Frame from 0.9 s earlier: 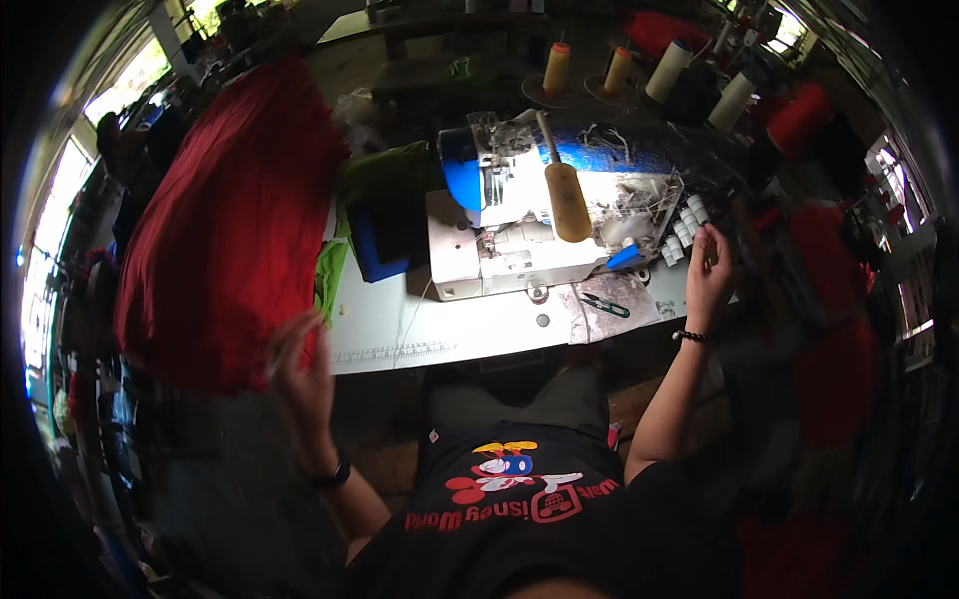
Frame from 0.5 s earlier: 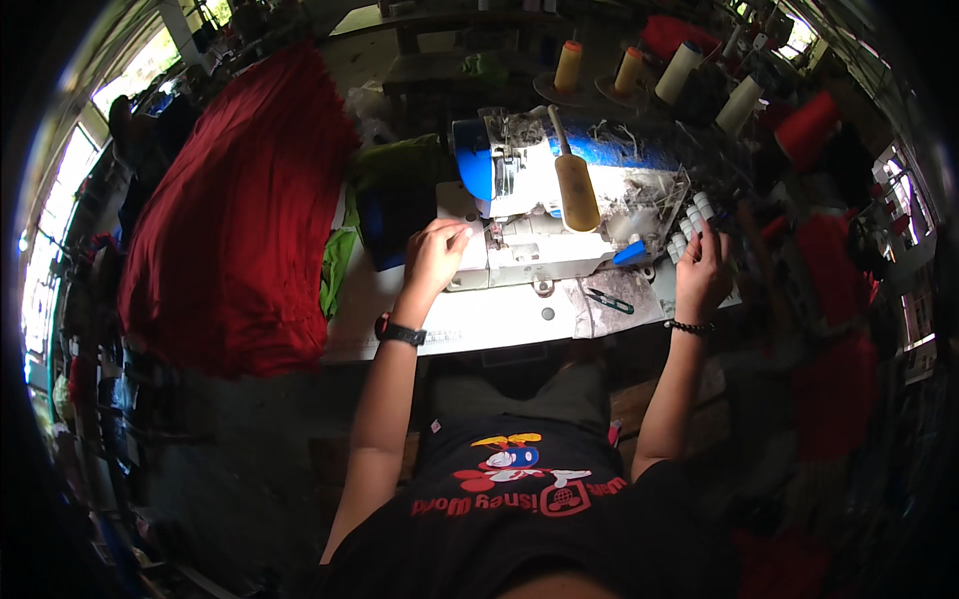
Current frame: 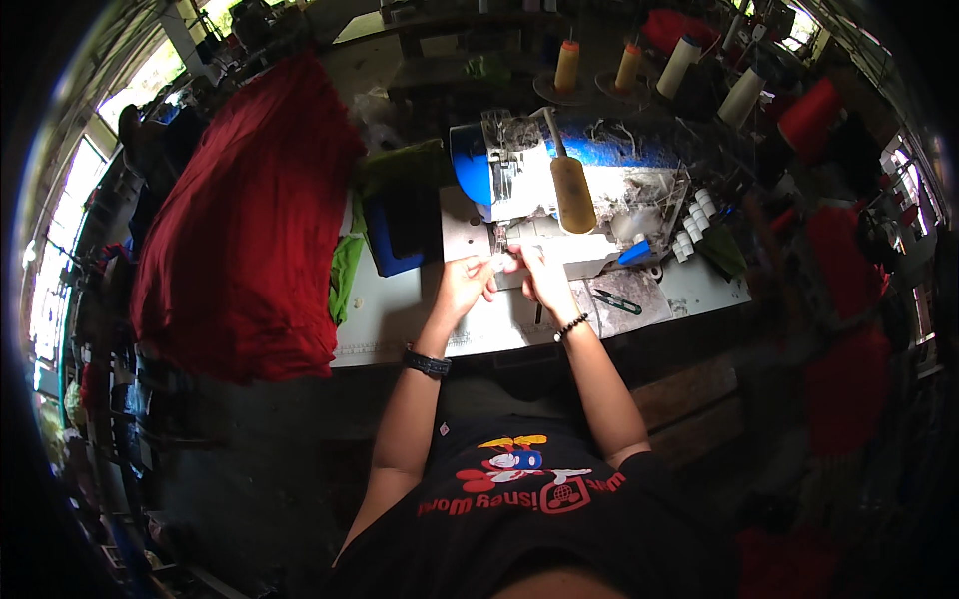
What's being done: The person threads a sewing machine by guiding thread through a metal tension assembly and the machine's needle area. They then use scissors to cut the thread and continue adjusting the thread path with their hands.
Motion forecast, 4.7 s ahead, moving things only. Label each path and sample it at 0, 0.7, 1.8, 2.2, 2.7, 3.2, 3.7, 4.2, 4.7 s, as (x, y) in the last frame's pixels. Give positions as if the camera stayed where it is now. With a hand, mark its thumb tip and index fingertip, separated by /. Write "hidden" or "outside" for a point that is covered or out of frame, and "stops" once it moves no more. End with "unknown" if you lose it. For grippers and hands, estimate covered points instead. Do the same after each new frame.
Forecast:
thin sewing thread: (503, 259) (499, 253) (482, 340) (459, 365) (436, 372) (509, 333) (503, 330) (505, 346) (502, 289)
left hand: (495, 260)/(501, 261) (474, 244)/(487, 250) (470, 358)/(473, 362) (453, 387)/(454, 392) (425, 398)/(428, 400) (423, 343)/(417, 321) (490, 346)/(505, 329) (513, 391)/(511, 369) (320, 394)/(310, 383)
right hand: (525, 247)/(511, 252) (521, 267)/(521, 263) (698, 210)/(718, 203) (697, 216)/(724, 205) (522, 288)/(506, 294) (532, 353)/(512, 335) (687, 263)/(694, 248) (657, 256)/(661, 248) (518, 295)/(507, 293)

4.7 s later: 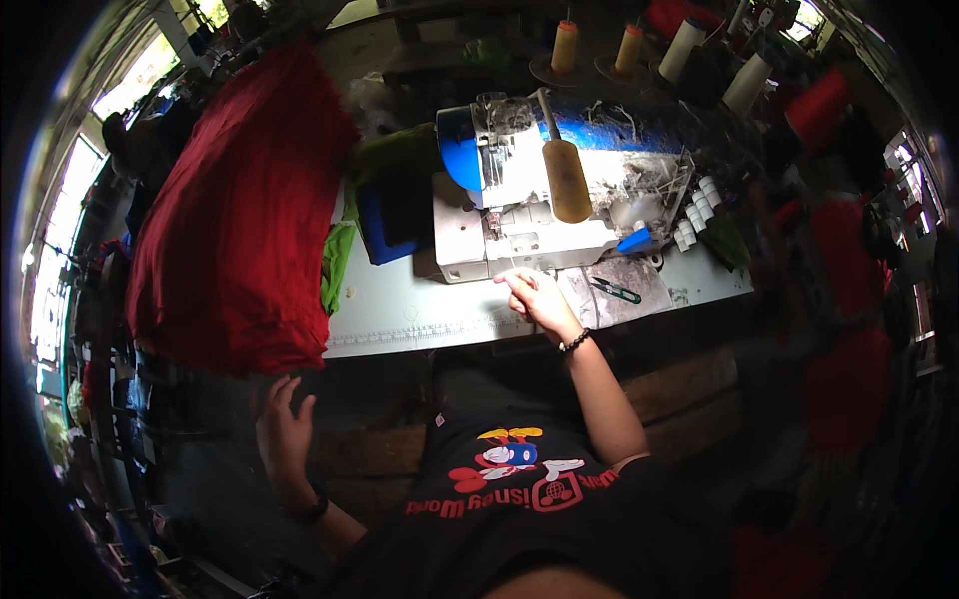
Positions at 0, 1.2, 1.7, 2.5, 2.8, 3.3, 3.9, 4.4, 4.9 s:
dark green thread snips: (616, 291) (616, 291) (616, 291) (575, 287) (525, 310) (499, 308) (606, 280) stops
thin sewing thread: (496, 279) (493, 277) (500, 317) (499, 312) (493, 311) (486, 313) (464, 266) (474, 260) (489, 263)
left hand: (311, 391)/(301, 380) (479, 281)/(483, 274) (497, 305)/(502, 302) (499, 319)/(505, 313) (485, 316)/(495, 310) (482, 319)/(493, 314) (431, 278)/(446, 256) (458, 270)/(460, 254) (459, 267)/(461, 251)
right hand: (513, 285)/(501, 282) (504, 271)/(505, 270) (500, 324)/(499, 321) (581, 285)/(580, 282) (521, 295)/(530, 309) (496, 315)/(507, 305) (606, 280)/(610, 274) (565, 286)/(568, 287) (510, 273)/(508, 257)

